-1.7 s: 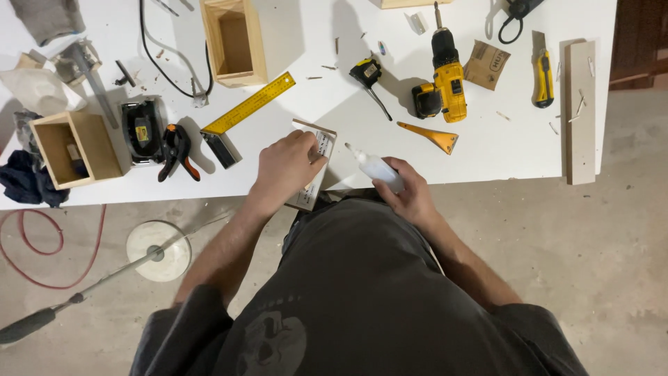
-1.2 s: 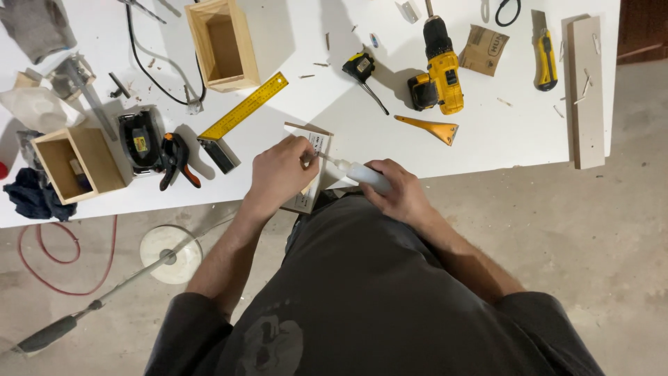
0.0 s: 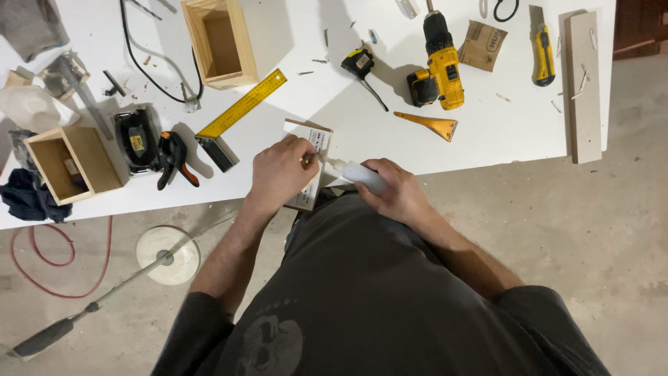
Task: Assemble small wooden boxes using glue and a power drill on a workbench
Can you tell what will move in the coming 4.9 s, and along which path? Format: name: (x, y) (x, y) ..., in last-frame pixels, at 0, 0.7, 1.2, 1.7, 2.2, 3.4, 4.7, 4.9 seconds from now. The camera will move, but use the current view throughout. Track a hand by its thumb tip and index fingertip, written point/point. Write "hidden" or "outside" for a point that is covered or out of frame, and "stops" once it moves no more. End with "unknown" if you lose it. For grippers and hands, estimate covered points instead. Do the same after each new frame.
white glue bottle: (358, 173) (356, 171) (356, 172) (367, 162) (385, 140) (384, 136) hidden hidden
white-fronted divided drawer: (308, 165) (306, 164) (306, 165) (305, 165) (310, 166) (323, 163) (319, 163) (311, 168)
small wooden block: hidden (305, 176) (305, 176) (305, 176) (311, 145) hidden hidden hidden
left hand: (313, 157)/(309, 155) (304, 152)/(305, 149) (301, 151)/(303, 147) (297, 144)/(301, 140) (314, 138)/(310, 127) (323, 137)/(321, 132) (324, 135)/(318, 138) (318, 132)/(318, 133)
right hand: (358, 185)/(362, 166) (354, 182)/(359, 164) (354, 184)/(359, 165) (364, 174)/(371, 156) (381, 148)/(391, 135) (378, 140)/(387, 127) (352, 122)/(359, 108) (360, 140)/(368, 125)

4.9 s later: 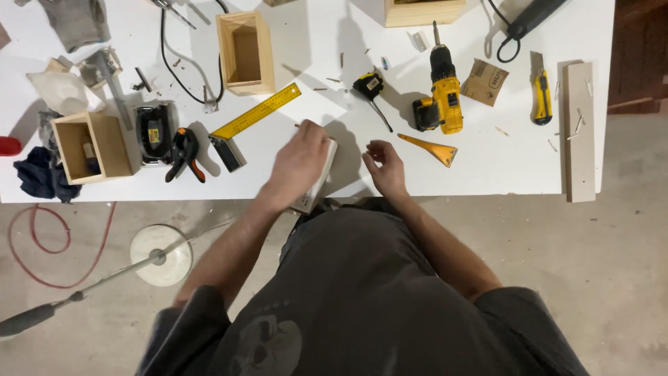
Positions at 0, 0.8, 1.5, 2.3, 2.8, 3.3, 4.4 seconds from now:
white-fronted divided drawer: (315, 172) (312, 169) (306, 158) (307, 158) (307, 160) (296, 156) (308, 160)
small wooden block: hidden (347, 174) (308, 161) (304, 158) (372, 115) (364, 155) (336, 139)
left hand: (325, 139)/(325, 141) (300, 189)/(282, 164) (282, 165)/(284, 141) stops
right hand: (364, 156)/(373, 143) (356, 182)/(350, 170) (320, 162)/(322, 156) (315, 158)/(317, 152) (372, 125)/(382, 107) (361, 158)/(368, 147) (341, 148)/(352, 135)

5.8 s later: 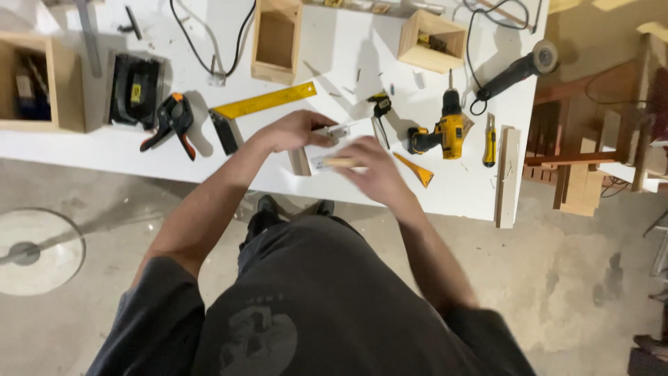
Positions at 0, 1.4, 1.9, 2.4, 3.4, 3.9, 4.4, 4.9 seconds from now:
white-fronted divided drawer: (334, 146) (309, 141) stops
small wooden block: (340, 162) (445, 163) stops
left hand: (336, 144)/(338, 127) (386, 121)/(359, 92) (345, 30)/(323, 14) (342, 61)/(338, 75) (286, 164)/(280, 168) (357, 70)/(349, 71) (367, 77)/(361, 74) (326, 151)/(320, 144)
right hand: (333, 167)/(332, 156) (455, 180)/(448, 176) (428, 201)/(418, 201) (397, 192)/(397, 196) (348, 107)/(348, 99) (353, 187)/(356, 180) (379, 183)/(375, 178) (335, 159)/(330, 149)

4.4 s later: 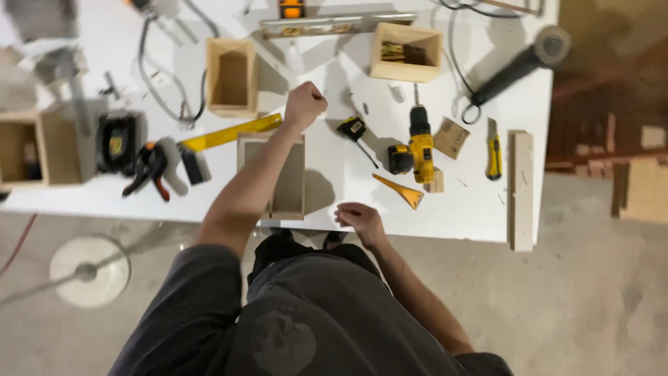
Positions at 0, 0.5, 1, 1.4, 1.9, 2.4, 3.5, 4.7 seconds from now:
open pine box: (406, 52) (406, 52) (406, 52) (406, 52) (406, 52) (403, 35) (347, 195) (347, 192)
brass hinges: (401, 52) (401, 52) (401, 52) (401, 52) (401, 52) (401, 52) (401, 52) (348, 190)
left hand: (323, 104)/(319, 101) (287, 183)/(286, 175) (280, 160)/(289, 158) (297, 185)/(293, 169) (286, 235)/(288, 227) (292, 216)/(293, 216) (318, 199)/(326, 186) (344, 183)/(347, 181)
right hand: (339, 214)/(338, 208) (287, 193)/(285, 182) (305, 210)/(308, 199) (329, 260)/(331, 252) (432, 90)/(436, 103) (419, 59)/(422, 64) (334, 221)/(340, 222) (345, 199)/(352, 190)

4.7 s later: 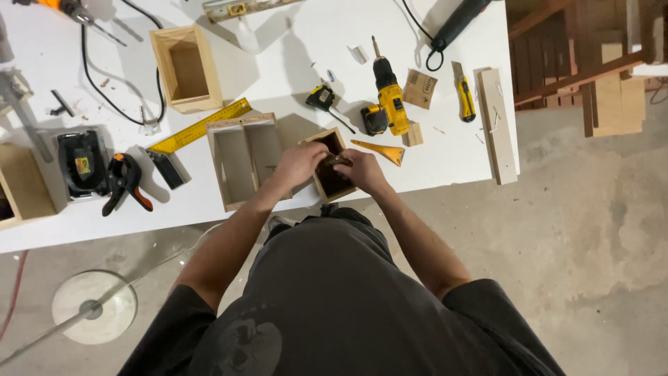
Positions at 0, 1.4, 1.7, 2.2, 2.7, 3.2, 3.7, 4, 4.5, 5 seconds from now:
white-fronted divided drawer: (248, 161) (248, 161) (248, 161) (248, 161) (248, 161) (238, 165) (226, 168) (249, 168) stops
open pine box: (332, 165) (332, 165) (332, 165) (332, 162) (335, 172) (276, 160) (243, 167) (220, 171) (222, 169) (272, 167)
brass hinges: (333, 163) (353, 170) (362, 161) (433, 162) (428, 165) stops
pile of small screws: hidden hidden (332, 153) (331, 164) (335, 172) hidden hidden hidden hidden (231, 170)
left hand: (327, 155)/(329, 152) (351, 150)/(349, 150) (372, 161)/(372, 158) (331, 180)/(313, 181) (327, 187)/(314, 193) (218, 172)/(220, 159) (201, 163)/(206, 136) (205, 161)/(206, 138) (205, 161)/(204, 137) (198, 162)/(194, 144)
right hand: (331, 170)/(336, 160) (367, 156)/(364, 165) (365, 170)/(375, 155) (441, 153)/(444, 158) (371, 156)/(363, 155) (287, 150)/(284, 143) (242, 158)/(265, 143) (202, 165)/(237, 142) (197, 162)/(236, 138) (302, 156)/(285, 148)

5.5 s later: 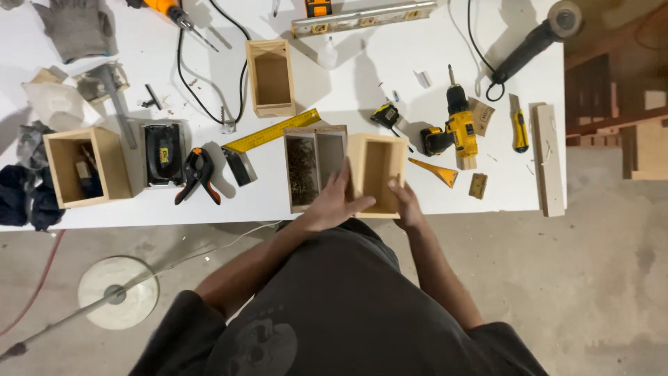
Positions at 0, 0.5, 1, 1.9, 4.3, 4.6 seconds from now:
white-fronted divided drawer: (315, 168) (314, 165) (299, 161) (61, 114) hidden hidden
open pine box: (377, 175) (384, 166) (390, 170) (390, 170) (390, 170) hidden
pile of small screws: (303, 170) (301, 165) (286, 171) outside hidden hidden
few long screws: (336, 178) (336, 178) (335, 164) (71, 140) hidden hidden
left hand: (378, 201)/(348, 159) (290, 177)/(284, 181) (272, 183)/(268, 191) outside unknown
right hand: (376, 169)/(387, 163) (398, 170)/(400, 164) (342, 168)/(340, 141) (122, 111)/(135, 92) unknown

